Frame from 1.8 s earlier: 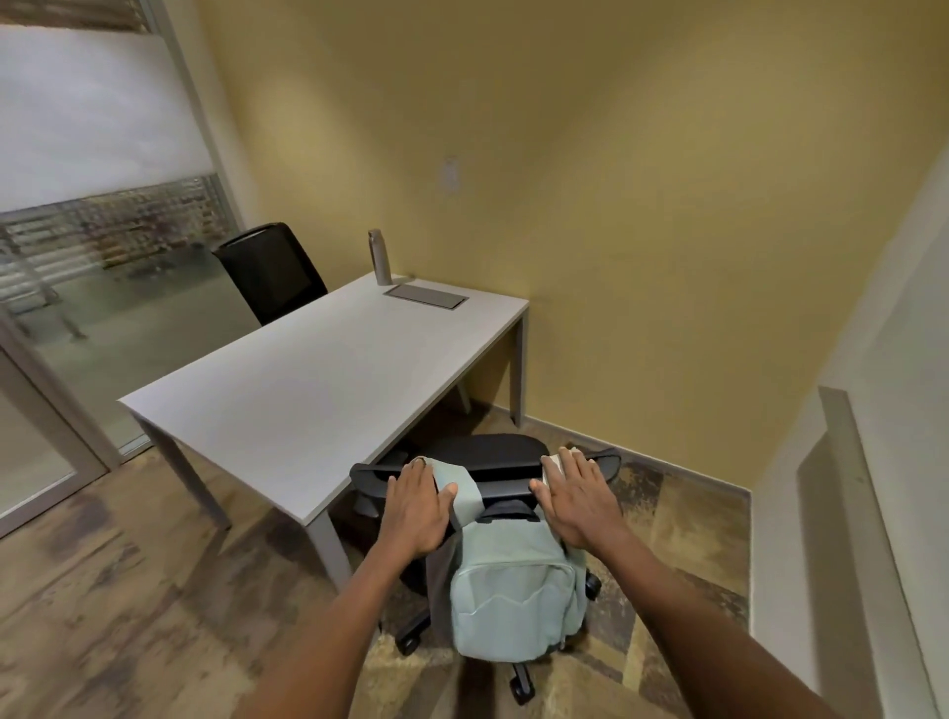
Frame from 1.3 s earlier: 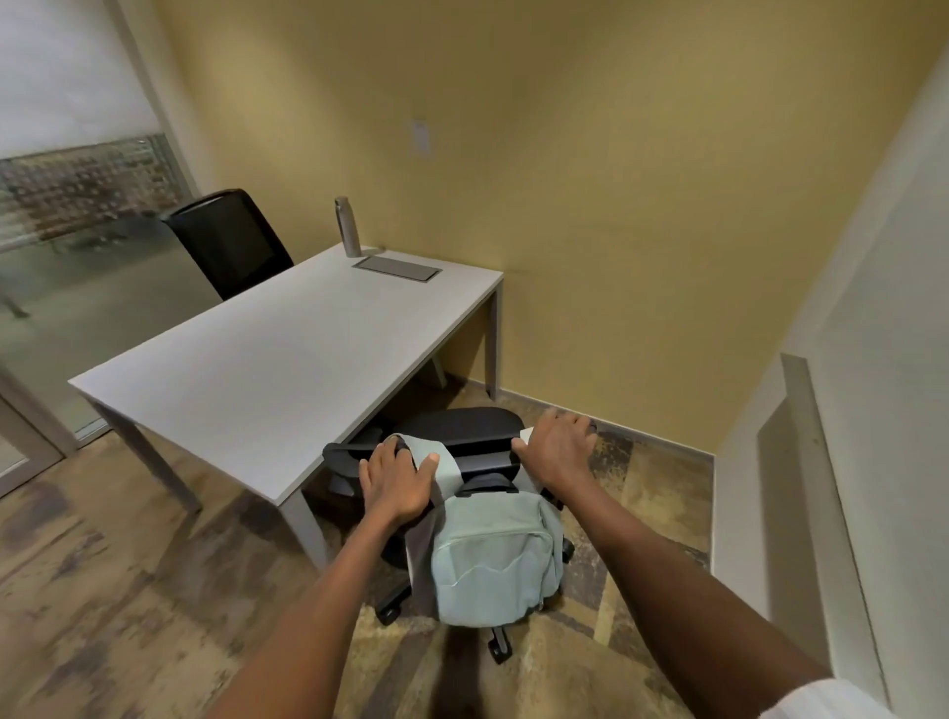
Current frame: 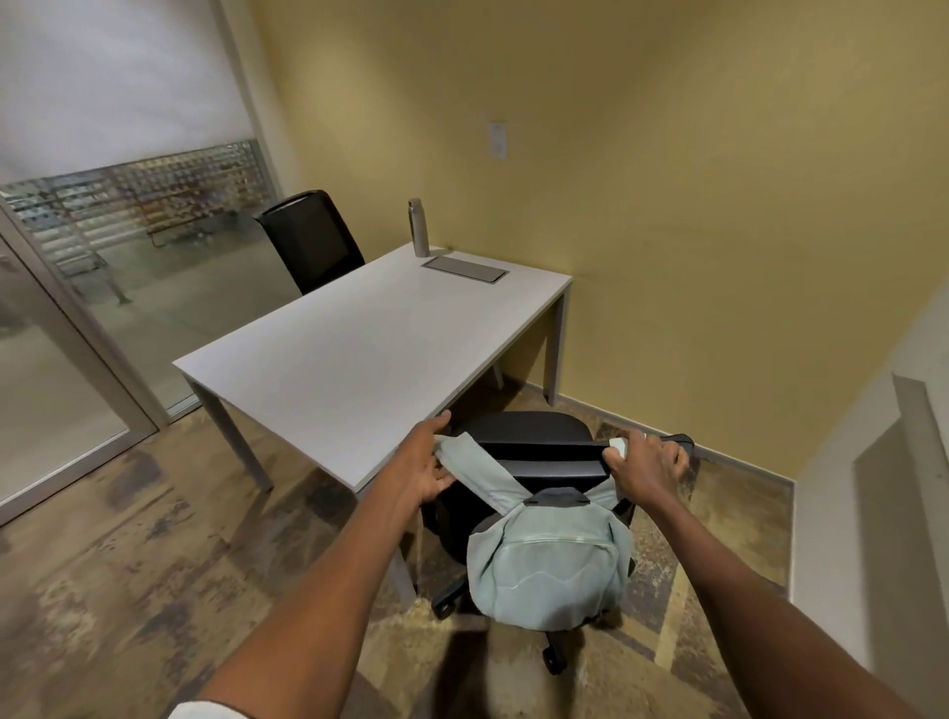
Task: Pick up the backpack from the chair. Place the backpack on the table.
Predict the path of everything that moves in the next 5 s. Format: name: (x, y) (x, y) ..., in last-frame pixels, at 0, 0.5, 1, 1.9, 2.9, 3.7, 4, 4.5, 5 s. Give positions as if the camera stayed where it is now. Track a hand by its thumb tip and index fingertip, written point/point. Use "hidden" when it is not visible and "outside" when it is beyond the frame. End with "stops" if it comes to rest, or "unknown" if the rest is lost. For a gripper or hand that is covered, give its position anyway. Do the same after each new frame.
mint green backpack with dark base: (550, 563) (559, 573) (616, 583) (733, 676) (805, 546) (804, 349) (790, 300) (753, 245) (679, 202)
left hand: (460, 423)/(458, 435) (410, 465)/(416, 449) (499, 471)/(493, 463) (710, 497)/(684, 479) (804, 431)/(841, 439) (814, 247)/(825, 243) (790, 218)/(791, 202) (717, 180)/(720, 178) (646, 148)/(654, 143)
right hand: (613, 453)/(622, 444) (612, 453)/(621, 444) (671, 431)/(675, 418) (795, 478)/(783, 469) (928, 353)/(931, 347) (858, 275)/(864, 273) (842, 224)/(838, 224) (783, 178)/(782, 182) (694, 151)/(703, 151)

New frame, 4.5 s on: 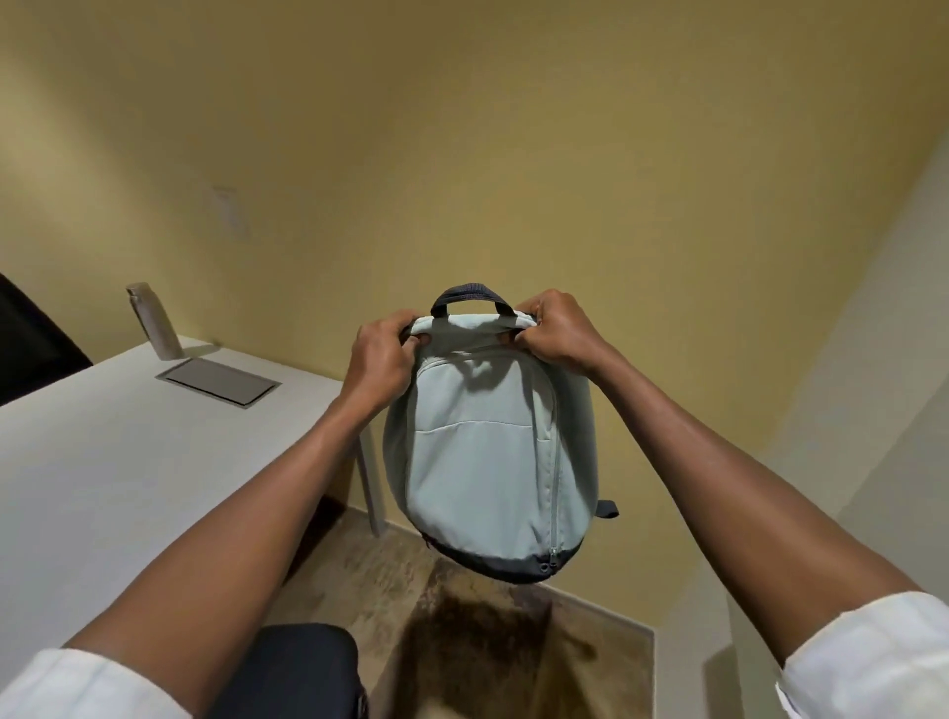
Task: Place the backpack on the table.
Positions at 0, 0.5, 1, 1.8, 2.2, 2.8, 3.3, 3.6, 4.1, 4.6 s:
mint green backpack with dark base: (488, 445) (409, 341) (342, 318) (273, 314) (268, 317) (278, 321) (269, 316) (273, 331) (282, 332) (281, 333)
left hand: (417, 336)/(426, 331) (345, 260)/(360, 251) (276, 255)/(287, 249) (215, 256)/(192, 274) (219, 271)/(208, 286) (242, 328)/(237, 331) (223, 321)/(224, 327) (224, 335)/(231, 334) (272, 337)/(241, 342) (261, 330)/(243, 336)
right hand: (516, 339)/(517, 342) (424, 264)/(433, 267) (341, 258)/(352, 256) (256, 255)/(259, 259) (269, 266)/(271, 267) (293, 280)/(290, 255) (286, 263)/(283, 251) (292, 276)/(290, 276) (272, 327)/(256, 321) (284, 325)/(276, 314)

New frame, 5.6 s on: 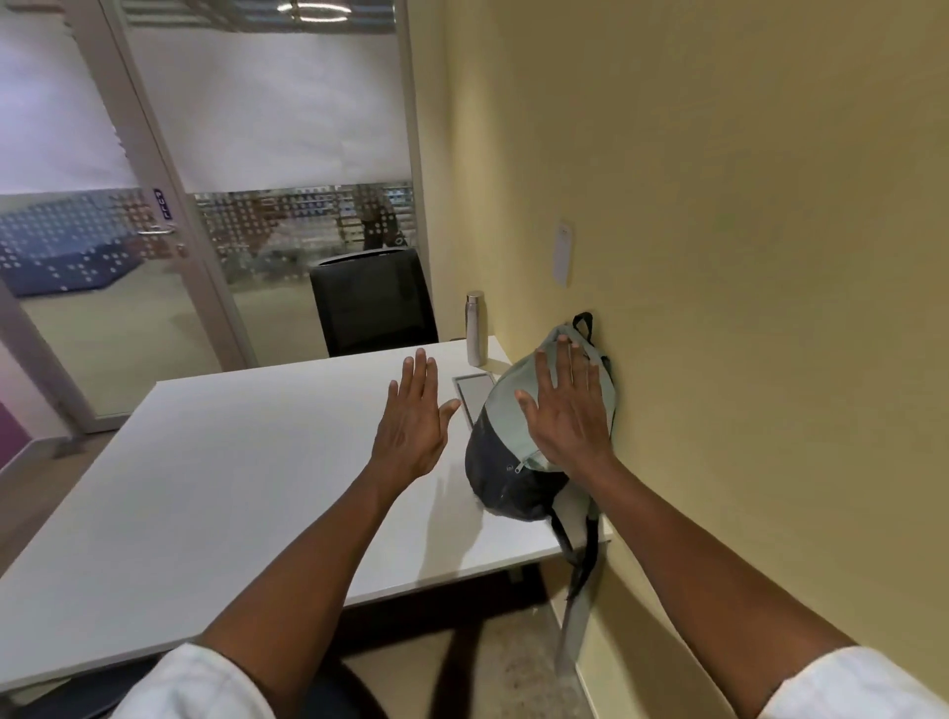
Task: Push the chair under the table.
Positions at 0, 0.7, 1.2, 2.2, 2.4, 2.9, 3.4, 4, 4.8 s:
black wheeled office chair: (334, 700) (334, 700) (334, 700) (334, 700) (334, 700) (334, 700) (334, 700) (334, 700) outside
left hand: (455, 400)/(430, 360) (313, 510)/(302, 444) (290, 583)/(288, 499) outside outside outside outside outside outside
right hand: (525, 393)/(547, 352) (425, 516)/(473, 461) (416, 580)/(478, 514) outside outside outside outside outside outside

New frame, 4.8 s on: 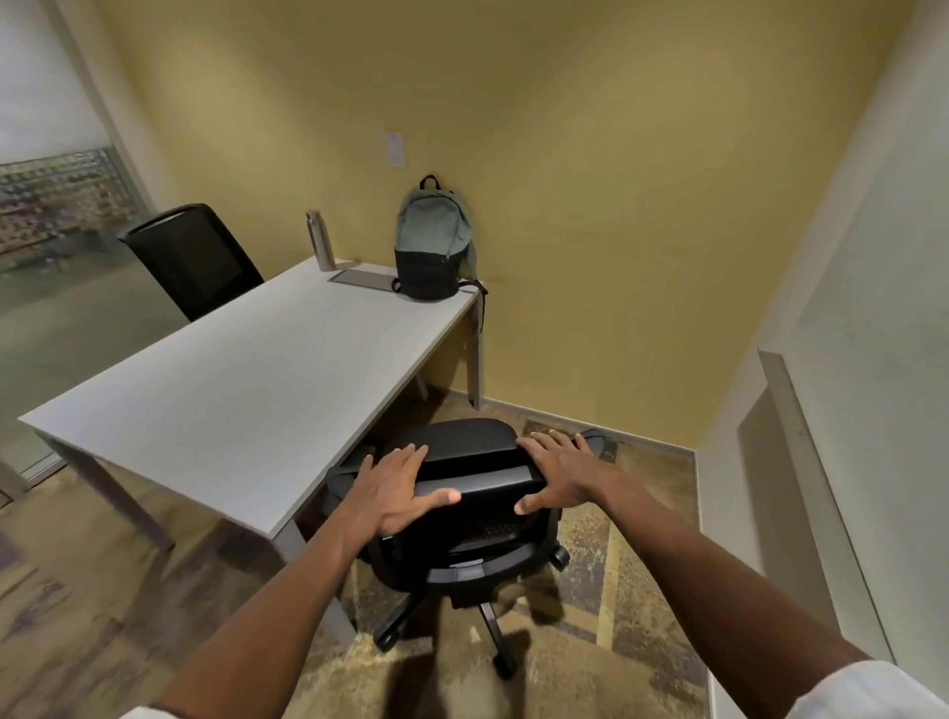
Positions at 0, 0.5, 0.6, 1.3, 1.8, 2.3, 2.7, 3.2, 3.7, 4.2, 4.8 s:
black wheeled office chair: (463, 516) (466, 509) (465, 506) (461, 468) (451, 450) (435, 435) (430, 422) (417, 414) (412, 411) (413, 410) (407, 416)
left hand: (454, 489)/(423, 443) (469, 473)/(435, 440) (475, 466)/(439, 437) (491, 403)/(444, 402) (485, 372)/(439, 374) (464, 354)/(430, 347) (459, 333)/(426, 331) (445, 322)/(412, 322) (439, 316)/(407, 316) (439, 316)/(408, 314) (431, 301)/(403, 288)
right hand: (519, 507)/(520, 439) (558, 441)/(521, 419) (558, 432)/(522, 413) (543, 379)/(519, 358) (522, 363)/(478, 347) (499, 335)/(458, 329) (488, 312)/(448, 313) (471, 302)/(434, 303) (462, 300)/(426, 298) (463, 299)/(426, 293) (446, 301)/(440, 280)

